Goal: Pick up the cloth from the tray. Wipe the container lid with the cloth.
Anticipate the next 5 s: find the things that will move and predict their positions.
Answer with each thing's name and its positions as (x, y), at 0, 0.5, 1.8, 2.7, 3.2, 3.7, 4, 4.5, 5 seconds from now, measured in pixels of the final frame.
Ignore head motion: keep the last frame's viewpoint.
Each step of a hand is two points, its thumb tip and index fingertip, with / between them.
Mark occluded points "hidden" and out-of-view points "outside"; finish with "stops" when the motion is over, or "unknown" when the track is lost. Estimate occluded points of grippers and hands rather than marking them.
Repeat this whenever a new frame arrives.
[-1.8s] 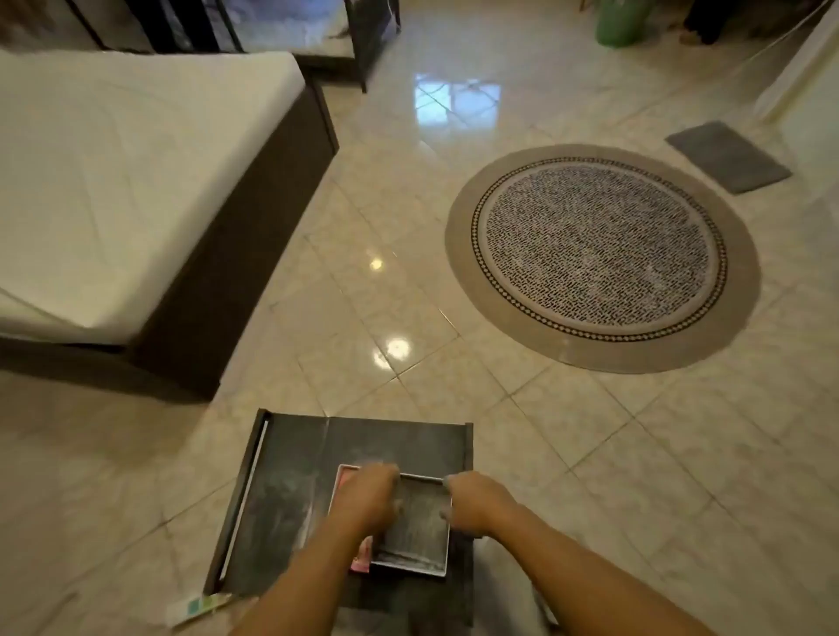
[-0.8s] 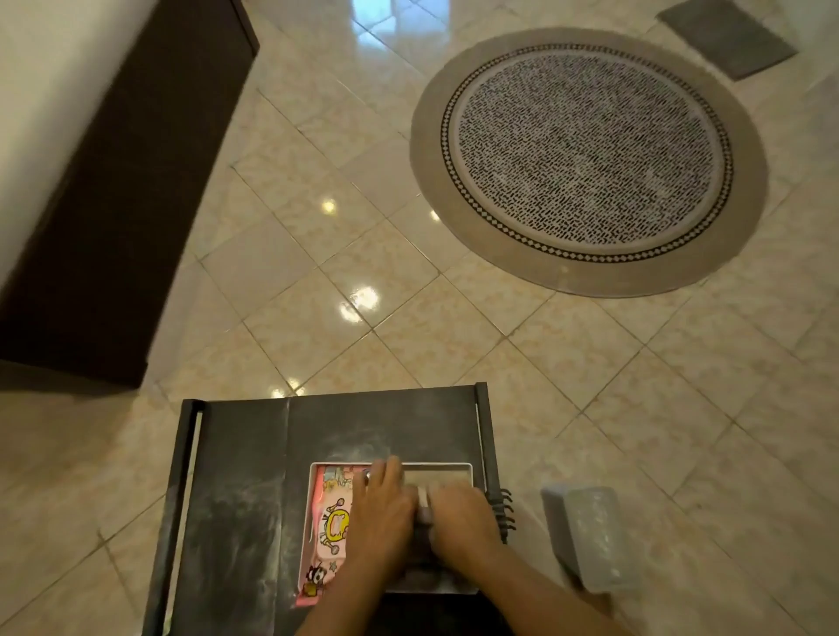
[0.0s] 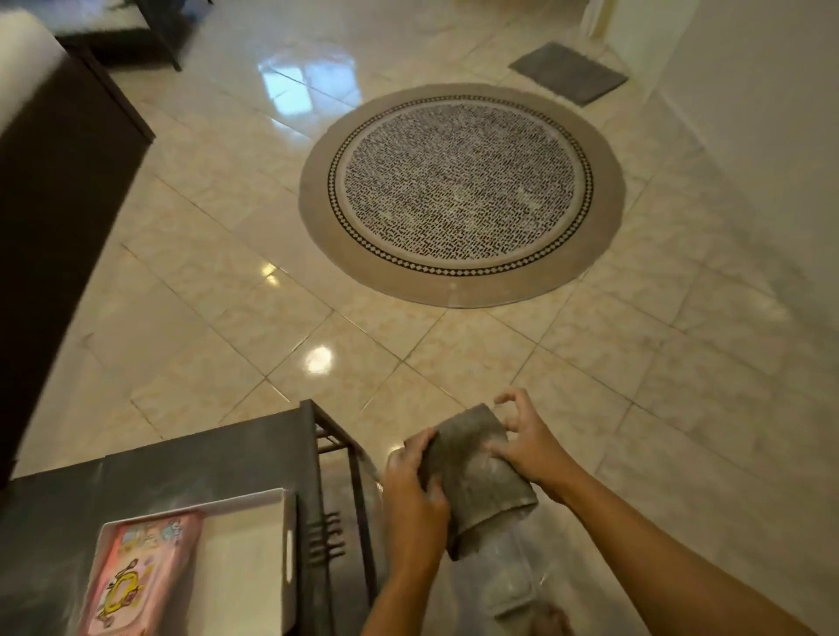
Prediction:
folded gray cloth: (475, 475) (457, 504) (493, 569) (466, 570) (479, 583) (469, 574) (463, 578) (475, 580) (475, 565)
clear plastic container with lid: (501, 570) (501, 570) (496, 586) (491, 552) (480, 558) (487, 560) (485, 564) (476, 564) hidden
left hand: (438, 471)/(438, 429) (448, 514)/(426, 478) (483, 568)/(470, 527) (514, 599)/(522, 555) (508, 572)/(498, 535) (493, 556)/(480, 523) (485, 562)/(469, 526) (502, 569)/(491, 531) (501, 551)/(487, 515)
right hand: (485, 445)/(492, 405) (489, 487)/(467, 482) (521, 557)/(511, 526) (520, 572)/(507, 517) (520, 574)/(507, 518) (517, 571)/(503, 519) (513, 571)/(501, 519) (515, 574)/(497, 520) (517, 559)/(501, 507)

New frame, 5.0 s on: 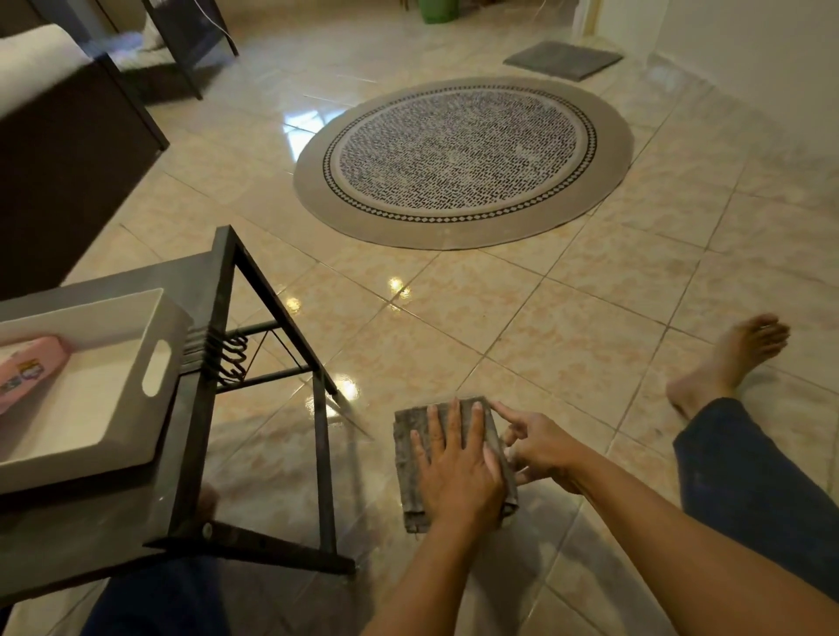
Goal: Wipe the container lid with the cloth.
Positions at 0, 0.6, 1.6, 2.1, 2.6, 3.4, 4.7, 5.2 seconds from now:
folded gray cloth: (452, 463) (454, 452) (437, 452) (424, 446) (446, 463) (435, 457) (460, 480) (416, 471)
clear plastic container with lid: hidden hidden (461, 443) (468, 451) (459, 453) (460, 457) (458, 481) (477, 459)
left hand: (489, 441)/(469, 397) (492, 433)/(470, 390) (486, 431)/(461, 388) (464, 427)/(438, 381) (497, 443)/(474, 396) (476, 434)/(461, 393) (494, 470)/(472, 426) (448, 449)/(422, 409)
right hand: (515, 460)/(492, 402) (508, 447)/(486, 392) (503, 445)/(485, 391) (503, 448)/(485, 394) (505, 452)/(484, 401) (480, 390)/(466, 393) (525, 449)/(498, 407) (515, 432)/(479, 396)

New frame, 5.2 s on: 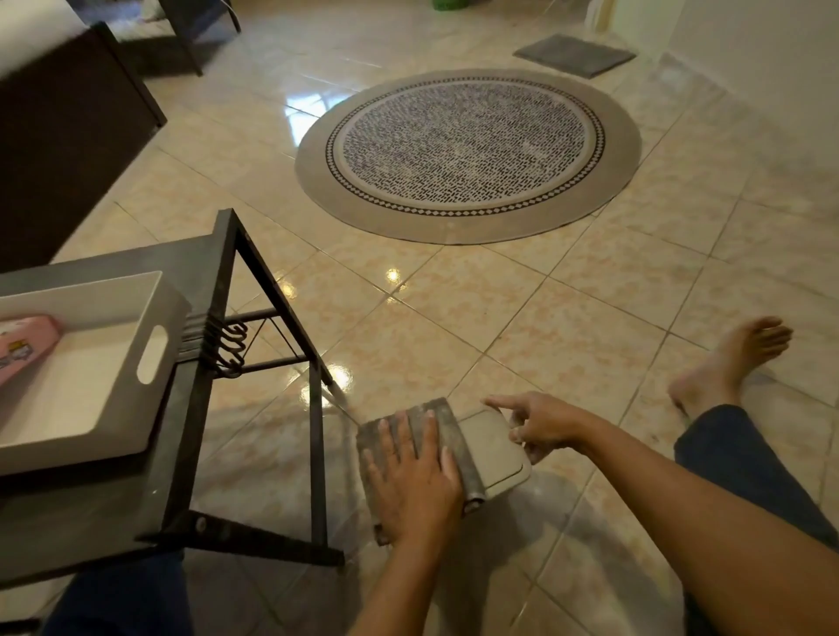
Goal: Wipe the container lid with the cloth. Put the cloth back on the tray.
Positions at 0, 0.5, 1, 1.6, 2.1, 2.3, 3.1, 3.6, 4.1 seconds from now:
folded gray cloth: (417, 469) (468, 477) (448, 460) (407, 463) (441, 447) (437, 453) (439, 439) (441, 460) (410, 470)
clear plastic container with lid: (477, 459) (437, 480) (448, 459) (453, 479) (445, 439) (447, 438) (448, 448) (443, 437) (448, 456)
left hand: (450, 449)/(425, 406) (504, 470)/(485, 424) (483, 449)/(457, 408) (440, 447)/(402, 414) (476, 439)/(463, 391) (471, 439)/(452, 394) (484, 436)/(464, 383) (482, 445)/(459, 393) (406, 451)/(396, 430)
right hand: (516, 434)/(482, 396) (513, 444)/(486, 400) (518, 461)/(519, 409) (469, 438)/(449, 421) (497, 446)/(473, 398) (495, 444)/(477, 393) (497, 446)/(478, 394) (501, 449)/(479, 398) (490, 425)/(500, 386)

